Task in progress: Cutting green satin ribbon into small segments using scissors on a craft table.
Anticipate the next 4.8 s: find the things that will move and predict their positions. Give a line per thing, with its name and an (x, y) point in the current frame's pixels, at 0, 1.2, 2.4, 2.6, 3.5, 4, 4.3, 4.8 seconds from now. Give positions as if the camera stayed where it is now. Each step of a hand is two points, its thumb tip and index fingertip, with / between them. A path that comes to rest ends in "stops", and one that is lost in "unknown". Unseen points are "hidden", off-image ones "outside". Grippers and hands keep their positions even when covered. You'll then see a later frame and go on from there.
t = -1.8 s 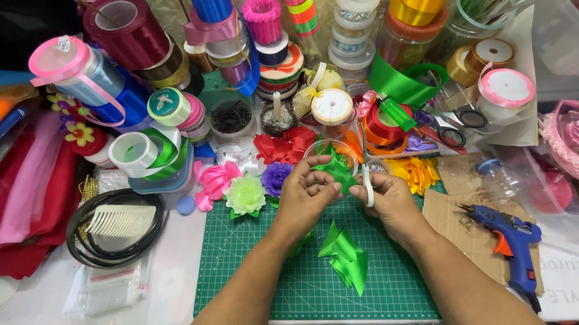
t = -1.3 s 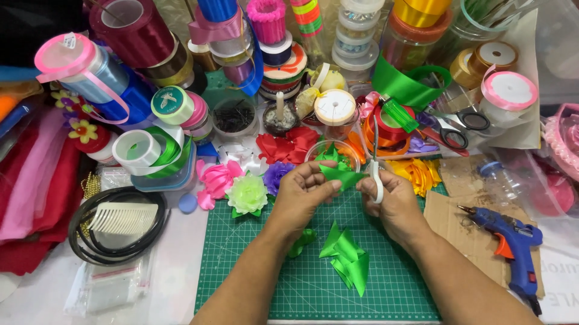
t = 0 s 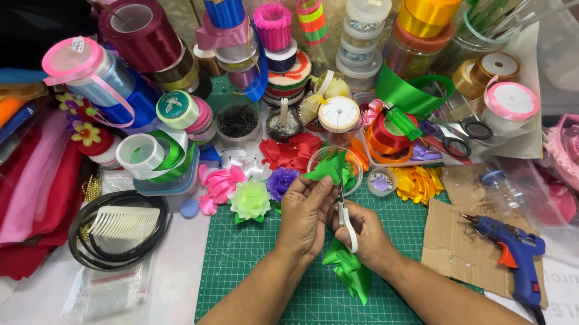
left hand: (329, 180)/(323, 177) (328, 179)/(321, 174) (324, 176)/(314, 169) (324, 176)/(312, 167) (327, 177)/(312, 168) (324, 175)/(310, 165) stops

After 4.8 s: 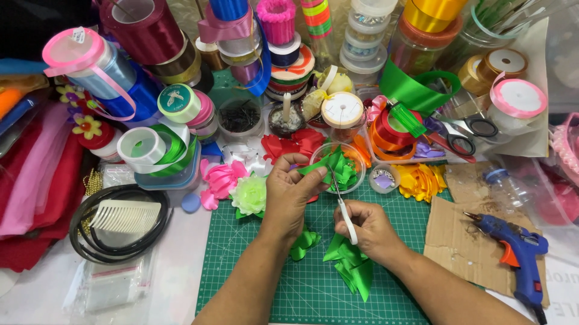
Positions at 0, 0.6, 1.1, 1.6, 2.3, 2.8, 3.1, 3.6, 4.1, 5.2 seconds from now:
white-handled scissors: (341, 201) (344, 203) (344, 201) (342, 198) (345, 201) (344, 199) (344, 196) (345, 193) (365, 177) (346, 205)
green satin ribbon piece: (319, 167) (323, 168) (321, 168) (319, 168) (321, 168) (321, 168) (320, 166) (320, 165) (335, 169) (327, 162)
left hand: (324, 171)/(309, 160) (329, 174)/(314, 163) (327, 173)/(311, 163) (324, 170)/(307, 159) (327, 170)/(312, 159) (326, 171)/(312, 159) (325, 168)/(310, 157) (324, 166)/(309, 158) (333, 180)/(321, 164) (324, 167)/(308, 149)
right hand: (333, 227)/(340, 229) (330, 223)/(343, 229) (329, 223)/(345, 228) (329, 220)/(347, 228) (330, 218)/(346, 227) (330, 218)/(347, 226) (332, 216)/(348, 225) (332, 212)/(347, 224) (350, 191)/(352, 201) (336, 231)/(334, 222)

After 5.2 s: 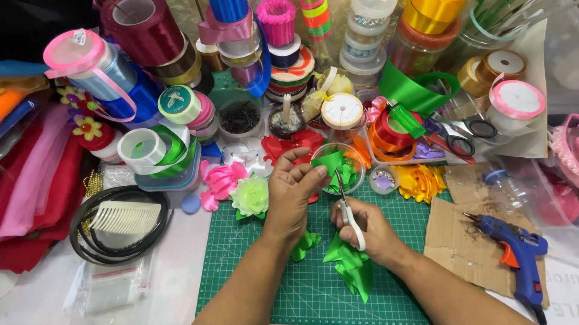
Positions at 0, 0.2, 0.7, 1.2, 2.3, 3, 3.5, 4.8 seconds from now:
right hand: (335, 231)/(334, 223) (337, 228)/(336, 224) (336, 225)/(339, 228) (332, 223)/(340, 229) (326, 219)/(346, 229) (333, 218)/(343, 228) (330, 219)/(347, 227) (332, 214)/(347, 226)

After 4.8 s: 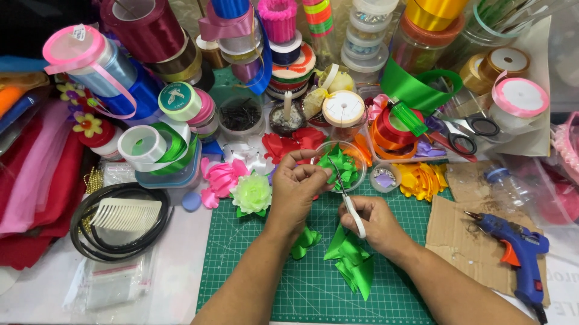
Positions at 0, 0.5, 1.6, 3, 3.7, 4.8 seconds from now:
left hand: (329, 171)/(316, 154) (326, 168)/(312, 151) (323, 164)/(311, 156) (325, 167)/(315, 166) (325, 167)/(315, 166) (323, 164)/(310, 161)

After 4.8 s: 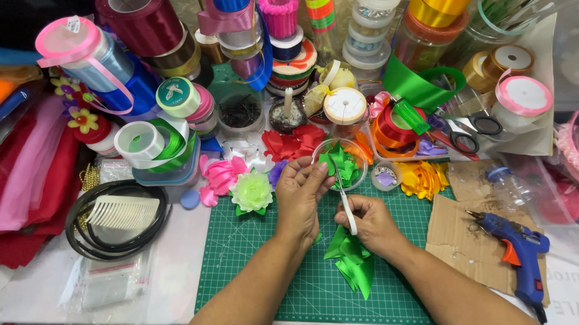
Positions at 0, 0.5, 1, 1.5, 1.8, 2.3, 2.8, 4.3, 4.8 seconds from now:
white-handled scissors: (344, 195) (343, 194) (344, 194) (360, 180) (360, 179) (358, 180) (371, 172) (379, 177) (350, 202)
green satin ribbon piece: (326, 163) (325, 163) (325, 163) (299, 225) hidden hidden hidden hidden hidden
green satin ribbon piece: (340, 245) (340, 245) (340, 245) (340, 245) (340, 245) (345, 247) (344, 188) (345, 170) (332, 159)
left hand: (324, 162)/(311, 160) (323, 161)/(309, 158) (323, 161)/(308, 157) (301, 218)/(304, 213) (318, 218)/(320, 208) (336, 243)/(340, 231) (332, 190)/(334, 180) (350, 180)/(346, 171) (339, 170)/(332, 162)
right hand: (330, 214)/(344, 224) (329, 215)/(343, 224) (330, 213)/(345, 225) (349, 194)/(363, 210) (350, 195)/(363, 206) (354, 199)/(365, 203) (358, 186)/(360, 200) (362, 189)/(356, 196) (342, 225)/(338, 218)

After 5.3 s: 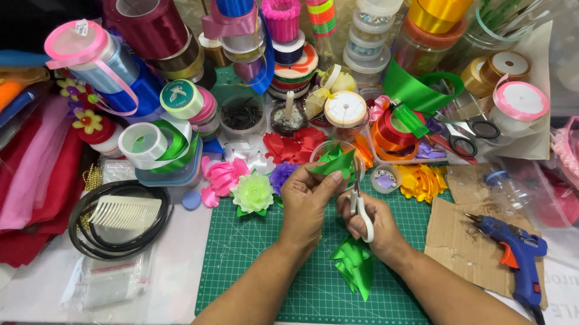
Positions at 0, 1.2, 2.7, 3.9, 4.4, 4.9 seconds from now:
white-handled scissors: (357, 196) (392, 180) (350, 204) (348, 203) stops
green satin ribbon piece: (337, 165) (354, 208) (333, 165) stops
left hand: (341, 172)/(334, 165) (358, 216)/(359, 203) (339, 174)/(322, 156) (338, 173)/(319, 155) (337, 171)/(318, 153) (335, 169)/(317, 151)
right hand: (349, 218)/(343, 215) (362, 199)/(366, 200) (336, 224)/(334, 223) (334, 219)/(338, 228) stops

